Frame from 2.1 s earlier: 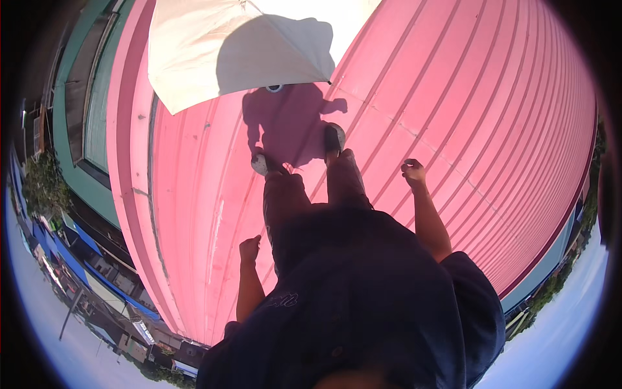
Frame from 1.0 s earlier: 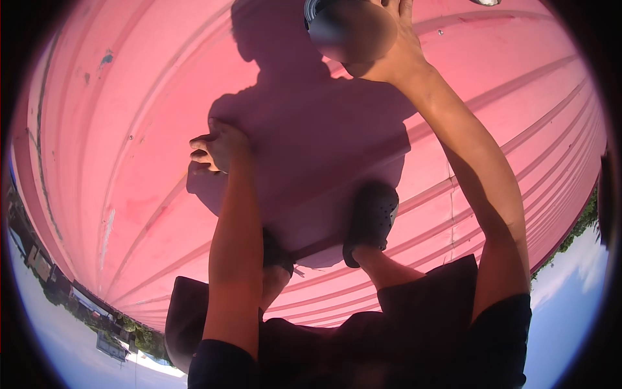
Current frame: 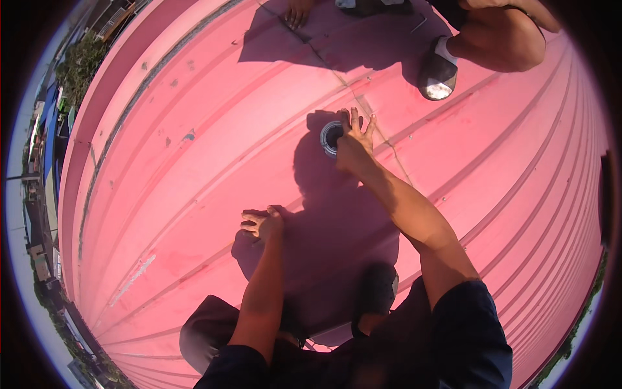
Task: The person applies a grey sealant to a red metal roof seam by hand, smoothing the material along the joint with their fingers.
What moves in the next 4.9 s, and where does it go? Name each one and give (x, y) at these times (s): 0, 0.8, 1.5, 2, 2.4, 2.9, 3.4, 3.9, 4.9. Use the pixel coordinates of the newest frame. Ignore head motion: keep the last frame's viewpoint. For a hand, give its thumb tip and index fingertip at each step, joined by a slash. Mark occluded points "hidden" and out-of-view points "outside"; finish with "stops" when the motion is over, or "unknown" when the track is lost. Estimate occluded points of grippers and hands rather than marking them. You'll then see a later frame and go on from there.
small open metal can of grey sealant: (336, 139) (332, 134) (336, 125) stops
left hand: (269, 206)/(241, 216) (313, 200)/(266, 195) (307, 198)/(263, 190) (305, 207)/(259, 199) stops
right hand: (345, 160)/(345, 148) (341, 147)/(340, 134) (405, 129)/(413, 113) unknown

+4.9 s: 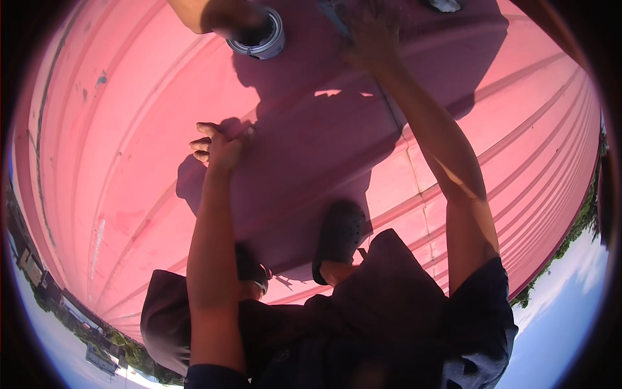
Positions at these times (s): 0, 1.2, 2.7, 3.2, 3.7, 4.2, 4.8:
right hand: (335, 34)/(341, 10) (346, 49)/(358, 30) (306, 27)/outside outside (298, 15)/outside (331, 19)/outside (309, 29)/(309, 6)

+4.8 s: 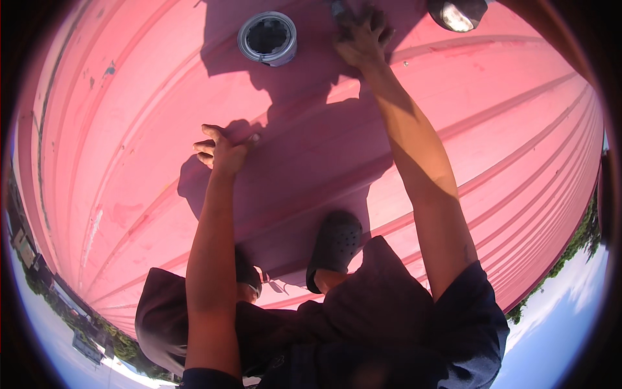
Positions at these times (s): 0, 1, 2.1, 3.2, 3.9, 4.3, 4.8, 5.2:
right hand: (335, 36)/(337, 13) (357, 56)/(358, 39) (355, 65)/(359, 42) (323, 72)/(343, 42) (311, 31)/outside (309, 25)/outside (364, 35)/(390, 14) (360, 35)/(389, 18)

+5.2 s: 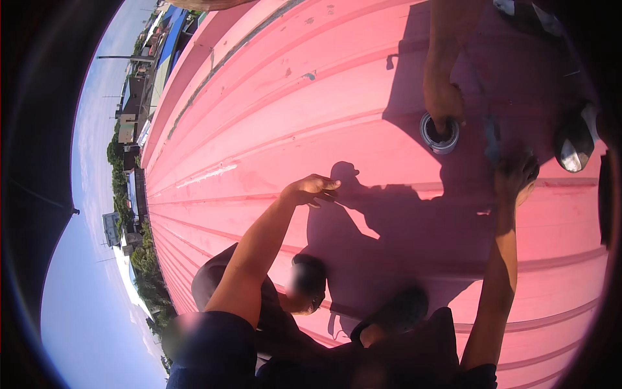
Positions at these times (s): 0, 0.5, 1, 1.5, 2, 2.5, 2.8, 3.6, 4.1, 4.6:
small open metal can of grey sealant: (439, 134) (439, 134) (439, 134) (439, 134) (439, 134) (439, 134) (439, 134) (439, 134) (418, 131) (416, 125)
left hand: (334, 192)/(330, 194) (215, 281)/(223, 289) (215, 330)/(222, 327) (215, 337)/(220, 336) (215, 322)/(221, 321) (165, 297)/(172, 293) (186, 298)/(190, 292) (213, 288)/(221, 285) (227, 302)/(237, 291) (209, 309)/(226, 288)
right hand: (498, 155)/(522, 145) (492, 153)/(509, 141) (489, 151)/(509, 143) (492, 148)/(509, 140) (480, 152)/(502, 142) (485, 150)/(506, 142) (485, 154)/(505, 142) (457, 173)/(479, 150) (408, 155)/(417, 137) (413, 151)/(426, 135)

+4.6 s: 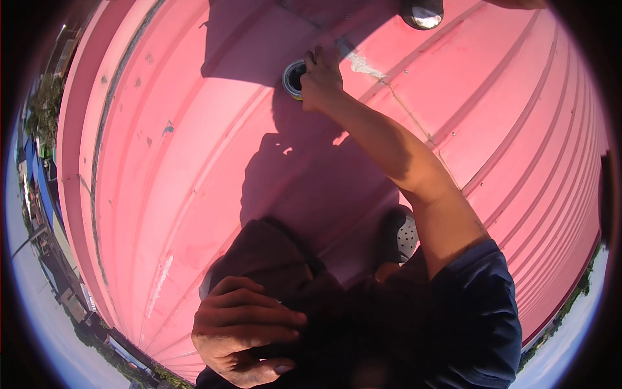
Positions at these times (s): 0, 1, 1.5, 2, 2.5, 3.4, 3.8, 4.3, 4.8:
small open metal can of grey sealant: (298, 80) (311, 96) stops
left hand: (298, 366)/(288, 334) outside/(307, 352) (321, 387)/(301, 349) (330, 378)/(307, 341) (328, 382)/(307, 339) (335, 374)/(303, 334) (338, 374)/(310, 333) (326, 385)/(308, 344) (320, 381)/(305, 340)
right hand: (312, 100)/(313, 81) (391, 91)/(391, 67) (385, 99)/(379, 77) (402, 104)/(403, 80) (383, 94)/(380, 76) (375, 93)/(372, 69) (383, 101)/(380, 79) (389, 92)/(389, 70) (381, 90)/(384, 77)

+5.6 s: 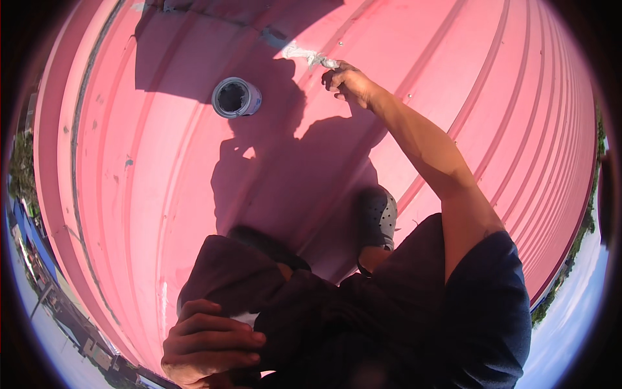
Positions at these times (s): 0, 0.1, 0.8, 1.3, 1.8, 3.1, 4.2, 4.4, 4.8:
left hand: (243, 387)/(253, 355) outside/(251, 362) outside/(248, 357) outside/(244, 350) outside/(243, 351) outside/(225, 357) outside/(215, 362) outside/(215, 360) outside/(214, 360)
right hand: (332, 85)/(323, 67) (334, 89)/(326, 71) (331, 93)/(330, 78) (329, 95)/(320, 66) (343, 105)/(343, 74) (318, 97)/(330, 80) (329, 101)/(325, 64) (334, 103)/(326, 69) (367, 109)/(361, 91)

